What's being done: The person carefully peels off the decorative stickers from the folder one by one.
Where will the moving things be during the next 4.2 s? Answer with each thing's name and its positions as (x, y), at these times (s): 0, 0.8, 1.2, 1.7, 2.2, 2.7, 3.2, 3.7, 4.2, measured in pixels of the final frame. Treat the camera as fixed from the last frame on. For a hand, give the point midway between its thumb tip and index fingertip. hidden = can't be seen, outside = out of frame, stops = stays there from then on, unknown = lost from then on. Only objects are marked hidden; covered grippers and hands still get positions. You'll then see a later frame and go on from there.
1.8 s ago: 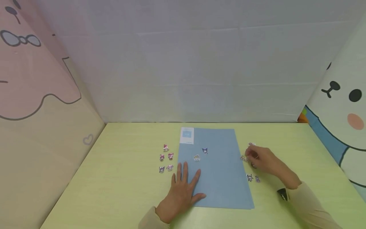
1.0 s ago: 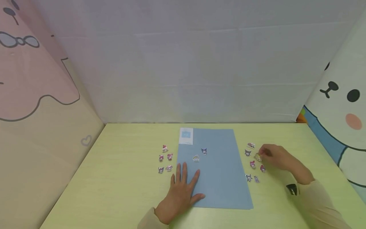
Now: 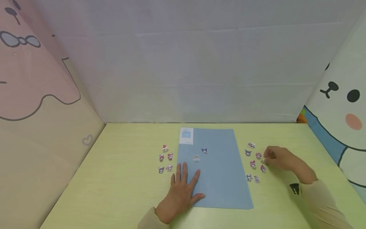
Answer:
right hand: (265, 159) (249, 154) (239, 151) (227, 151) (218, 150) (211, 149) (205, 150) stops

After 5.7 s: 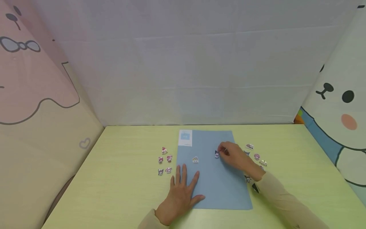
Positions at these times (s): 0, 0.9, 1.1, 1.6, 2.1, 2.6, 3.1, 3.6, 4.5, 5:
dark purple Kuromi sticker: (217, 154) (233, 156) (237, 155) (245, 154) (252, 153) (258, 151) (262, 152) (262, 152) hidden hidden
right hand: (219, 152) (235, 155) (239, 154) (247, 153) (254, 152) (261, 151) (265, 152) (264, 150) (250, 150) (240, 150)

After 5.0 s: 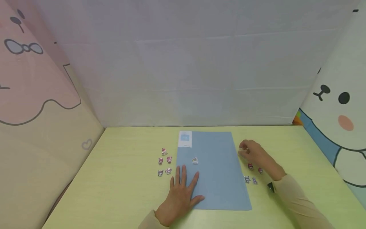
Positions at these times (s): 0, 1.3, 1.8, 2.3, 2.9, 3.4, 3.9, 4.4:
right hand: (239, 151) (213, 157) (205, 160) (199, 162) (195, 162) (195, 161) (196, 160) (199, 158)

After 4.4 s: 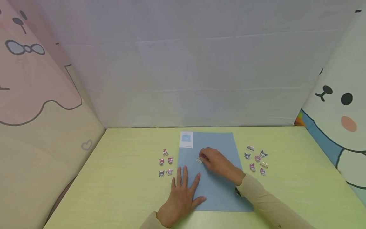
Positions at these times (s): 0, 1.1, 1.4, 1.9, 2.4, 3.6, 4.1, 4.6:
white cartoon sticker: (200, 160) (213, 161) (218, 161) (224, 162) (231, 164) (249, 170) (256, 172) (263, 175)
right hand: (200, 159) (215, 160) (220, 161) (226, 161) (233, 162) (249, 169) (257, 170) (263, 173)

